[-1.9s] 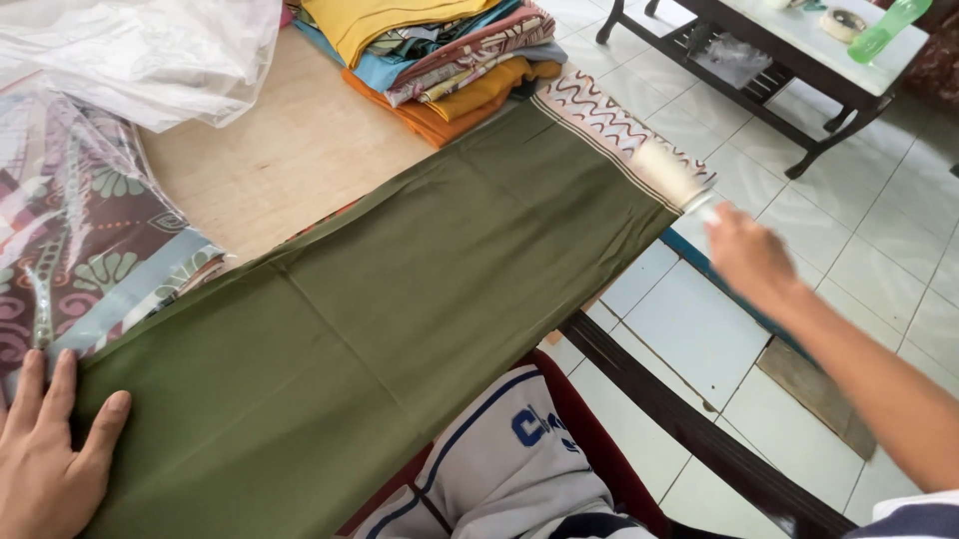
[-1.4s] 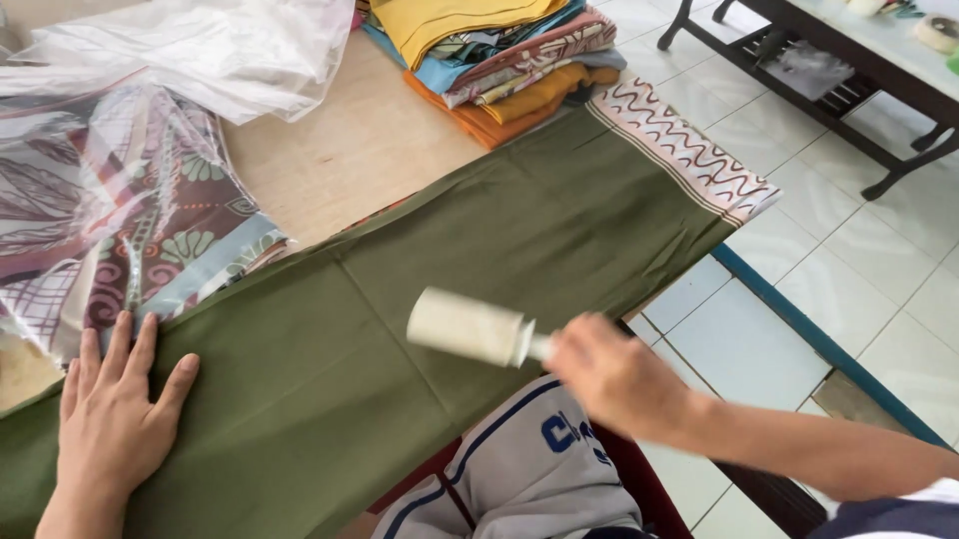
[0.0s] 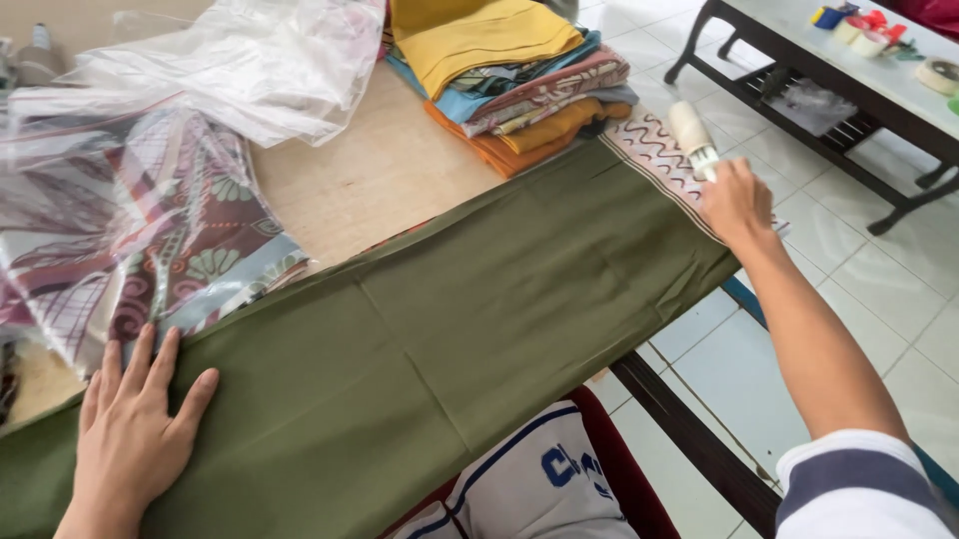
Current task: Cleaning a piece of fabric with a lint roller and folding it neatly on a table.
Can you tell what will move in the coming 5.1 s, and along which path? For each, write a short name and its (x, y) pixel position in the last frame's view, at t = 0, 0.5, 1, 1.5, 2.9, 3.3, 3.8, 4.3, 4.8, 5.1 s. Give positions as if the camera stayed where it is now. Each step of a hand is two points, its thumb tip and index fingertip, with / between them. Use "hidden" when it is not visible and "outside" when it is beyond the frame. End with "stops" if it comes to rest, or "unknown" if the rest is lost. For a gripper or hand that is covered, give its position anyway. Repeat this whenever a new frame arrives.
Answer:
white lint roller: (697, 145) (452, 301) (329, 338) (253, 382) outside outside outside (306, 510) outside outside
left hand: (212, 378)/(172, 329) (132, 537)/(76, 499) outside outside outside outside outside outside outside outside
right hand: (704, 187)/(715, 180) (510, 330)/(523, 342) (363, 364)/(373, 365) (324, 362)/(302, 337) (319, 360)/(292, 336) (317, 321)/(295, 300) (325, 309)/(309, 294) (334, 412)/(283, 417) (339, 294)/(313, 272) (337, 360)/(292, 315)

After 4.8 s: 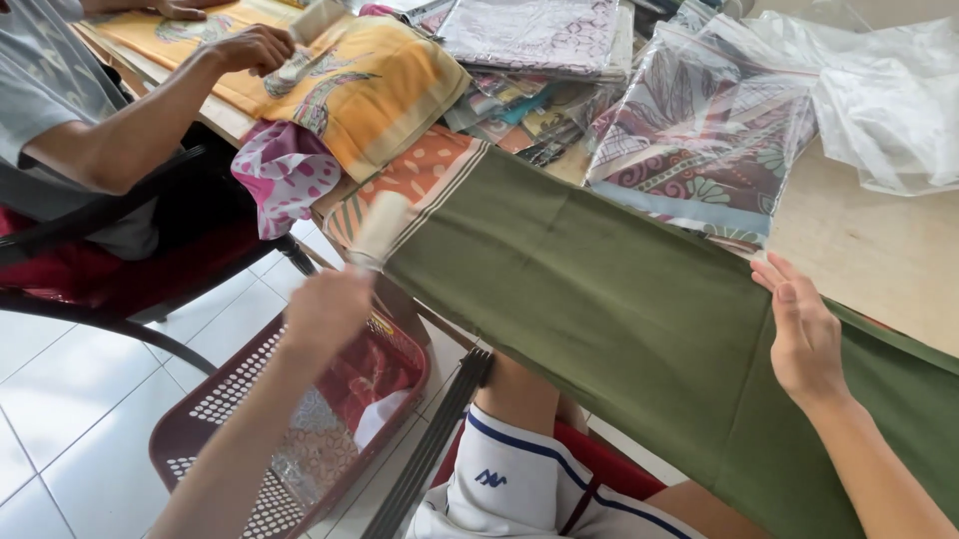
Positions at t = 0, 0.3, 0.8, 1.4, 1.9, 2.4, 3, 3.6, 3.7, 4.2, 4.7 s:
white lint roller: (373, 244) (406, 239) (558, 351) (614, 305) (558, 296) (569, 253) (575, 235) (633, 298) (720, 377) (526, 204) (594, 246)
left hand: (352, 285)/(350, 296) (380, 291)/(385, 292) (510, 393)/(502, 389) (554, 363)/(556, 360) (523, 341)/(510, 347) (534, 299)/(524, 313) (548, 266)/(539, 275) (570, 345)/(572, 346) (655, 406)/(647, 407) (504, 232)/(497, 238) (557, 278)/(538, 288)
right hand: (785, 286)/(768, 257) (739, 316)/(733, 263) (880, 341)/(816, 312) (927, 369)/(884, 317) outside/(889, 320) (951, 369)/(904, 317) outside/(947, 315) (914, 370)/(895, 309) (843, 394)/(795, 323) outside (942, 463)/outside

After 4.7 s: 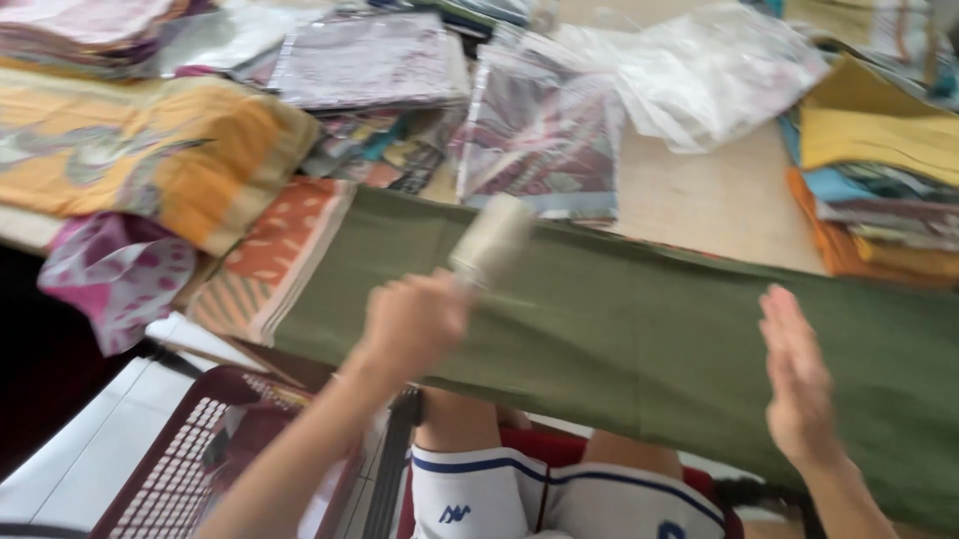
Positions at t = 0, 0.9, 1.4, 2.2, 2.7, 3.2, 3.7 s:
white lint roller: (481, 258) (354, 318) (568, 298) (607, 370) (339, 228) (587, 343) (424, 297)
left hand: (456, 297)/(441, 311) (358, 353)/(355, 398) (558, 326)/(526, 344) (577, 416)/(571, 421) (344, 252)/(325, 271) (524, 392)/(536, 384) (412, 337)/(397, 359)
right hand: (781, 352)/(786, 298) (786, 377)/(784, 325) (846, 364)/(811, 322) (697, 357)/(665, 316) (843, 352)/(802, 326) (727, 359)/(709, 303) (845, 382)/(812, 345)

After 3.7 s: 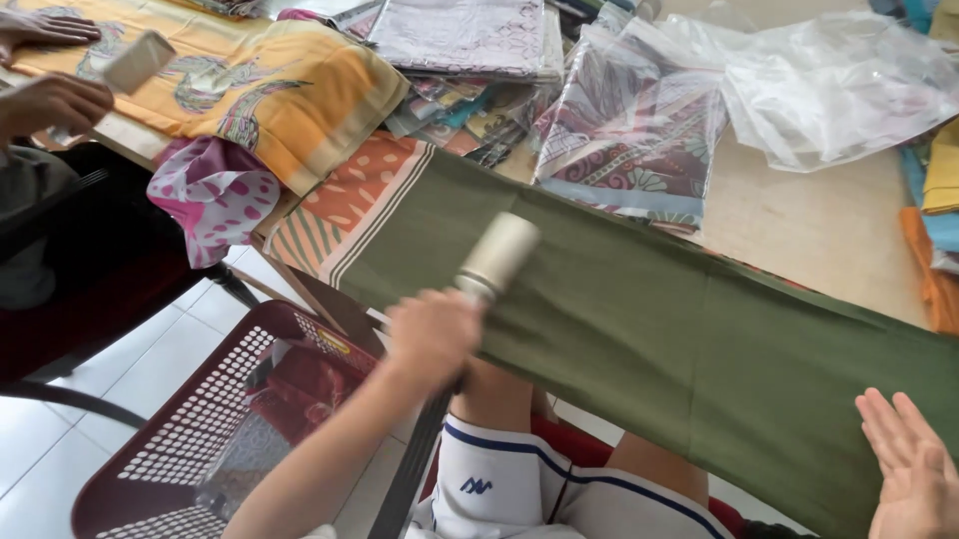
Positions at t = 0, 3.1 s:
right hand: (936, 446)/(899, 399) (889, 439)/(892, 392)

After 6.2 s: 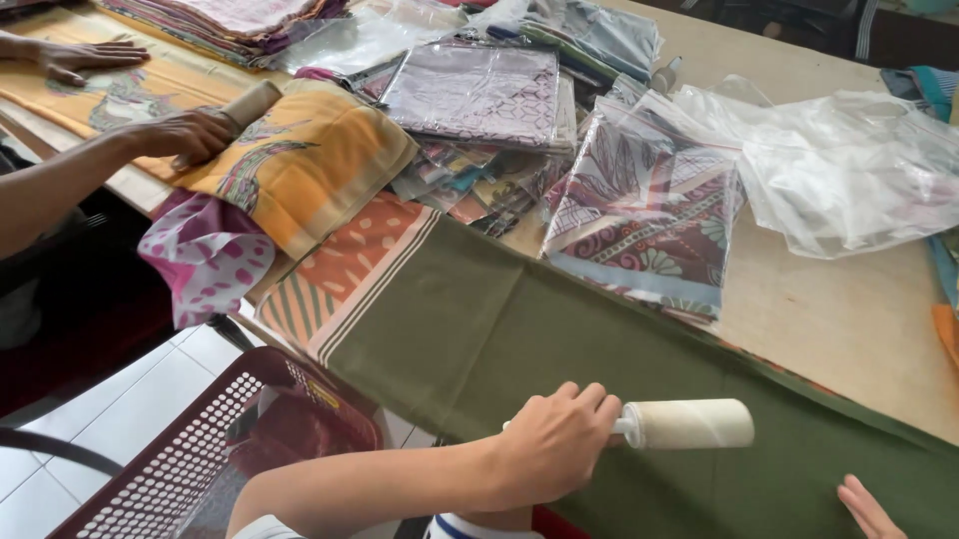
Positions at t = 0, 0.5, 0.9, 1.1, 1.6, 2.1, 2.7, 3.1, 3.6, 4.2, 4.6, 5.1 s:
white lint roller: (664, 425) (340, 257) (616, 475) (685, 502) (842, 499) outside outside outside outside outside outside outside
left hand: (614, 434)/(594, 427) (362, 287)/(310, 286) (582, 503)/(555, 505) (643, 534)/outside (742, 446)/(735, 412) (667, 380)/(689, 353) stops
right hand: outside/(836, 489) outside/(837, 492) outside/(722, 449) outside/(772, 538) outside outside outside outside outside outside outside outside

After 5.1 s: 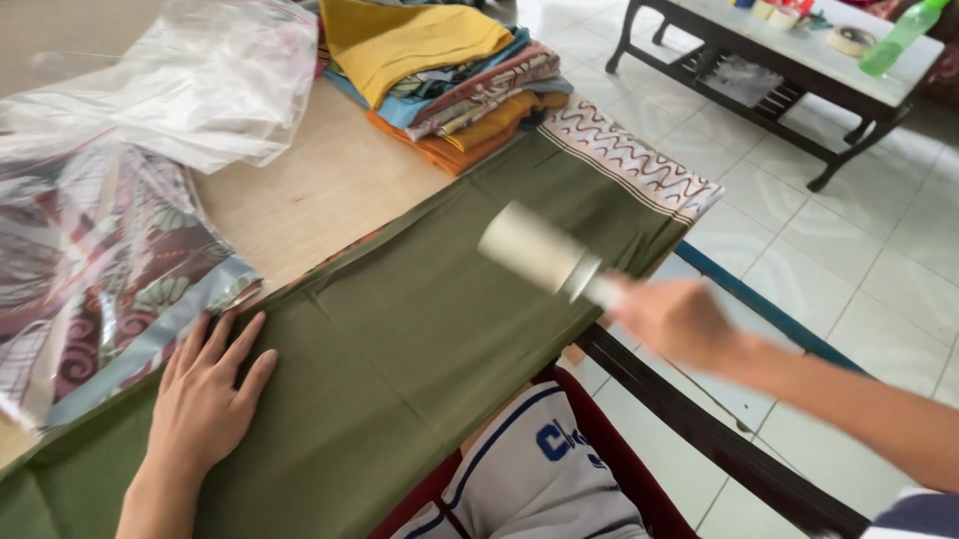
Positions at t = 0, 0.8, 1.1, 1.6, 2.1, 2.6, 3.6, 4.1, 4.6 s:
white lint roller: (557, 266) (688, 166) (514, 341) (710, 156) (564, 231) (710, 204) (675, 222) (647, 249) (611, 274)
right hand: (610, 308)/(627, 317) (720, 231)/(717, 206) (589, 370)/(571, 346) (736, 213)/(737, 216) (627, 243)/(615, 230) (690, 231)/(689, 243) (716, 214)/(708, 197) (681, 232)/(664, 219) (643, 248)/(626, 235)

